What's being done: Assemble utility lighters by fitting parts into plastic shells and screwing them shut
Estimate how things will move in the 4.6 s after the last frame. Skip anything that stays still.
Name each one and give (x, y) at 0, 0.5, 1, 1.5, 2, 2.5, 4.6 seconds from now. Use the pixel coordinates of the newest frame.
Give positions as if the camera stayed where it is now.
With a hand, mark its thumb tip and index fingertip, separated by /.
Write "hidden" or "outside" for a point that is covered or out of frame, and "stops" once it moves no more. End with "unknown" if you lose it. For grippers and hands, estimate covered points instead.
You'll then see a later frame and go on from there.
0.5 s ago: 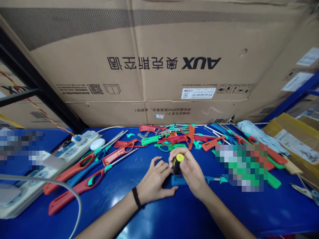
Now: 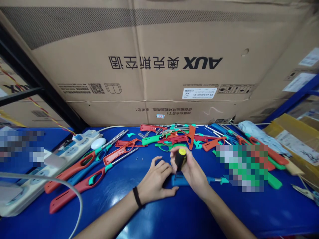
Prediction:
blue utility lighter: (186, 181) (187, 181) (186, 181) (184, 180) (182, 178) stops
black and yellow screwdriver: (179, 161) (183, 165) (179, 165) (179, 164) (182, 162) (182, 166) (172, 170)
right hand: (185, 156)/(175, 155) (183, 159)/(178, 156) (186, 157)/(172, 161) (185, 158)/(172, 159) (191, 155)/(178, 154) (190, 162)/(176, 159) (174, 166)/(168, 163)

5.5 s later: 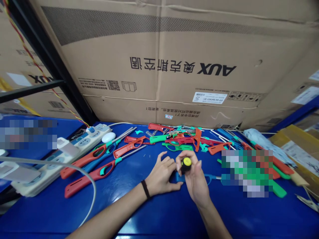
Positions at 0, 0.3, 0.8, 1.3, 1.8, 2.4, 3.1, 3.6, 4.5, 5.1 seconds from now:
blue utility lighter: (183, 178) (190, 178) (182, 177) (209, 177) (190, 177) (190, 178) (197, 178) (200, 181) (202, 176) (201, 175)
black and yellow screwdriver: (185, 167) (188, 168) (189, 167) (191, 168) (188, 168) (196, 164) (244, 162) (284, 207) (206, 173) (206, 173)
left hand: (182, 184)/(179, 173) (182, 184)/(179, 172) (181, 183)/(180, 169) (182, 183)/(182, 168) (182, 183)/(178, 173) (181, 183)/(179, 171) (178, 183)/(174, 175) (190, 189)/(189, 182) (203, 193)/(195, 197) (209, 188)/(203, 201)
right hand: (192, 160)/(181, 159) (194, 164)/(189, 161) (174, 166)/(187, 158) (175, 161)/(181, 171) (192, 160)/(179, 166) (188, 153)/(204, 167) (256, 150)/(252, 151) (290, 187)/(286, 183) (228, 154)/(215, 149) (211, 158)/(201, 157)

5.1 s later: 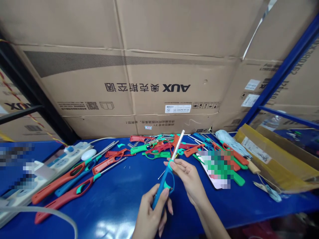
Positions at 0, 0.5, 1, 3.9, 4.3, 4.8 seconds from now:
blue utility lighter: (166, 177) (170, 166) (185, 163) (176, 173) (169, 178) (154, 172)
left hand: (171, 187)/(170, 201) (159, 167)/(174, 187) (160, 178)/(172, 195) (187, 189)/(182, 185) (173, 185)/(174, 182) (152, 172)/(160, 172)
right hand: (171, 161)/(168, 162) (175, 157)/(167, 156) (183, 167)/(177, 161) (175, 190)/(176, 176) (170, 194)/(178, 175) (169, 190)/(165, 186)

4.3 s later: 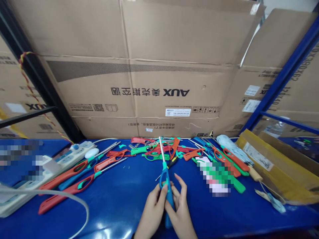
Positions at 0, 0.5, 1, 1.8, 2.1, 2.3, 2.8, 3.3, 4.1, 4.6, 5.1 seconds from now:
blue utility lighter: (166, 179) (152, 172) (168, 180) (171, 178) (174, 173) (174, 172) (174, 174) (164, 171) (167, 174) (168, 172) (170, 169)
left hand: (169, 185)/(171, 184) (149, 171)/(158, 173) (159, 178)/(172, 191) (162, 171)/(176, 187) (170, 180)/(175, 191) (172, 187)/(174, 193) (170, 186)/(173, 195) (159, 176)/(170, 196) (161, 177)/(173, 201) (166, 184)/(177, 197) (169, 194)/(166, 182)
right hand: (166, 194)/(175, 177) (165, 191)/(162, 188) (177, 173)/(170, 172) (176, 162)/(170, 164) (181, 155)/(176, 156) (181, 157)/(176, 159) (181, 160)/(173, 157) (166, 186)/(164, 165) (175, 178)/(166, 168) (171, 178)/(166, 173) (165, 190)/(166, 172)

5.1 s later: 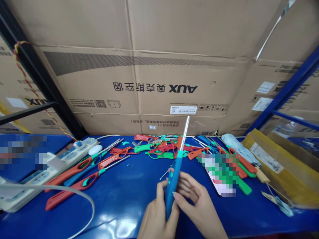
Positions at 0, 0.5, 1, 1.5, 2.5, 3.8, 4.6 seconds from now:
blue utility lighter: (176, 170) (177, 174) (173, 171) (193, 171) (164, 179) (165, 182) (164, 178)
left hand: (175, 196)/(171, 183) (173, 198)/(171, 184) (173, 193)/(171, 180) (177, 214)/(182, 216) (170, 197)/(169, 183) (172, 199)/(180, 197) (164, 176)/(163, 180)
right hand: (172, 193)/(171, 173) (170, 192)/(170, 174) (176, 182)/(169, 169) (190, 177)/(187, 170) (164, 202)/(160, 186) (174, 188)/(172, 182) (165, 193)/(162, 181)

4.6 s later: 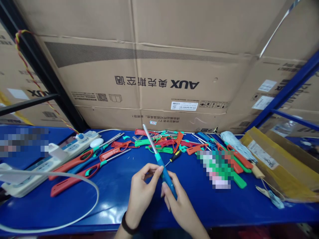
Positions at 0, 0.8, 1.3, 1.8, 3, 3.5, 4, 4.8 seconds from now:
blue utility lighter: (163, 170) (176, 165) (172, 174) (167, 178) (86, 156) (82, 172) stops
red lighter shell half: (165, 143) (165, 143) (165, 143) (165, 143) (165, 143) (165, 143) (165, 143) (172, 196)
left hand: (164, 168)/(162, 172) (142, 168)/(146, 175) (147, 176)/(151, 183) (151, 181)/(156, 191) (96, 148)/(93, 141) (159, 155)/(161, 151) (154, 153)/(158, 151) (162, 181)/(164, 183)
right hand: (164, 183)/(161, 173) (182, 165)/(175, 185) (166, 192)/(165, 185) (165, 202)/(164, 181) (179, 184)/(178, 177) (171, 156)/(169, 160) (173, 149)/(171, 150) (188, 140)/(186, 142)

